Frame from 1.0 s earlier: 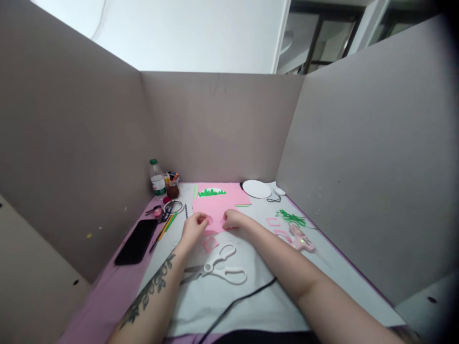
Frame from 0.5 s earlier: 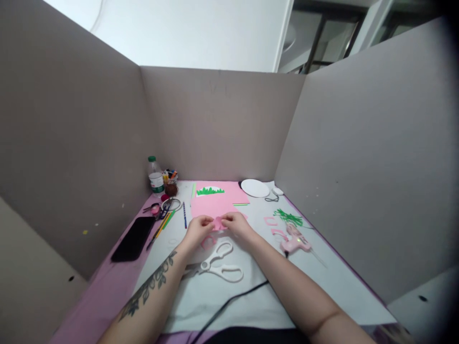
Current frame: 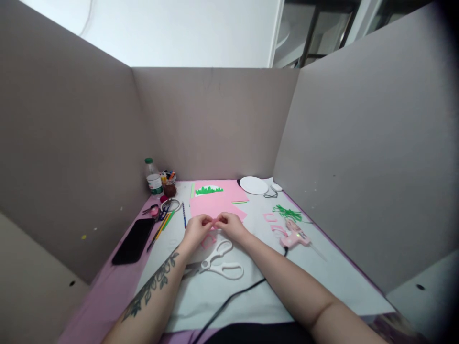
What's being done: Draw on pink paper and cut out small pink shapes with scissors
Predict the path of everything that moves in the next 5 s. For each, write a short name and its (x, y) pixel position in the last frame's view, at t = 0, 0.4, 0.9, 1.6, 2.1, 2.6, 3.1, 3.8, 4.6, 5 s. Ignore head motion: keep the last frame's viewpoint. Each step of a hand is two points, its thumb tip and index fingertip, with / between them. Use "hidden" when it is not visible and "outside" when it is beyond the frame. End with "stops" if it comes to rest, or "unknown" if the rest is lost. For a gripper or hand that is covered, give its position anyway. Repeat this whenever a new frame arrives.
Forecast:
small round pink paper cutout: (214, 222) (213, 222) (213, 222) (215, 224) (214, 224) (216, 225) (217, 226) (231, 209) (238, 214) (242, 207)
pink paper strip: (240, 215) (240, 215) (240, 215) (240, 215) (240, 215) (240, 215) (240, 215) (240, 215) (233, 213) (233, 207)
left hand: (211, 223)/(213, 222) (209, 226)/(212, 227) (211, 225)/(213, 228) (210, 225)/(213, 228) (211, 225)/(213, 228) (213, 226)/(212, 231) (215, 226)/(212, 232) (187, 217)/(189, 218) (199, 248)/(205, 240) (203, 243)/(205, 248)
right hand: (217, 223)/(216, 223) (217, 224)/(215, 223) (217, 225)/(212, 218) (220, 223)/(215, 221) (218, 225)/(215, 225) (220, 224)/(222, 225) (220, 223)/(220, 226) (231, 210)/(233, 213) (242, 217)/(241, 219) (244, 206)/(244, 211)

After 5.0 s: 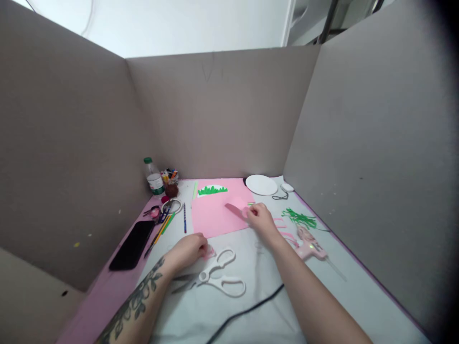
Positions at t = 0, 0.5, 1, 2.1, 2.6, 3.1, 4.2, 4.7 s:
small round pink paper cutout: (246, 212) (269, 205) (238, 235) (240, 219) (239, 233) hidden (247, 224) (210, 225)
pink paper offcut scraps: (209, 252) (286, 242) stops
pink paper strip: (236, 211) (257, 200) (227, 233) (228, 218) (225, 226) hidden (238, 241) (238, 241)
left hand: (202, 251)/(204, 256) (258, 241)/(266, 226) (201, 228)/(203, 231) unknown
right hand: (248, 211)/(249, 216) (272, 204)/(270, 209) (237, 232)/(240, 242) (246, 223)/(239, 225) (246, 237)/(241, 239) unknown

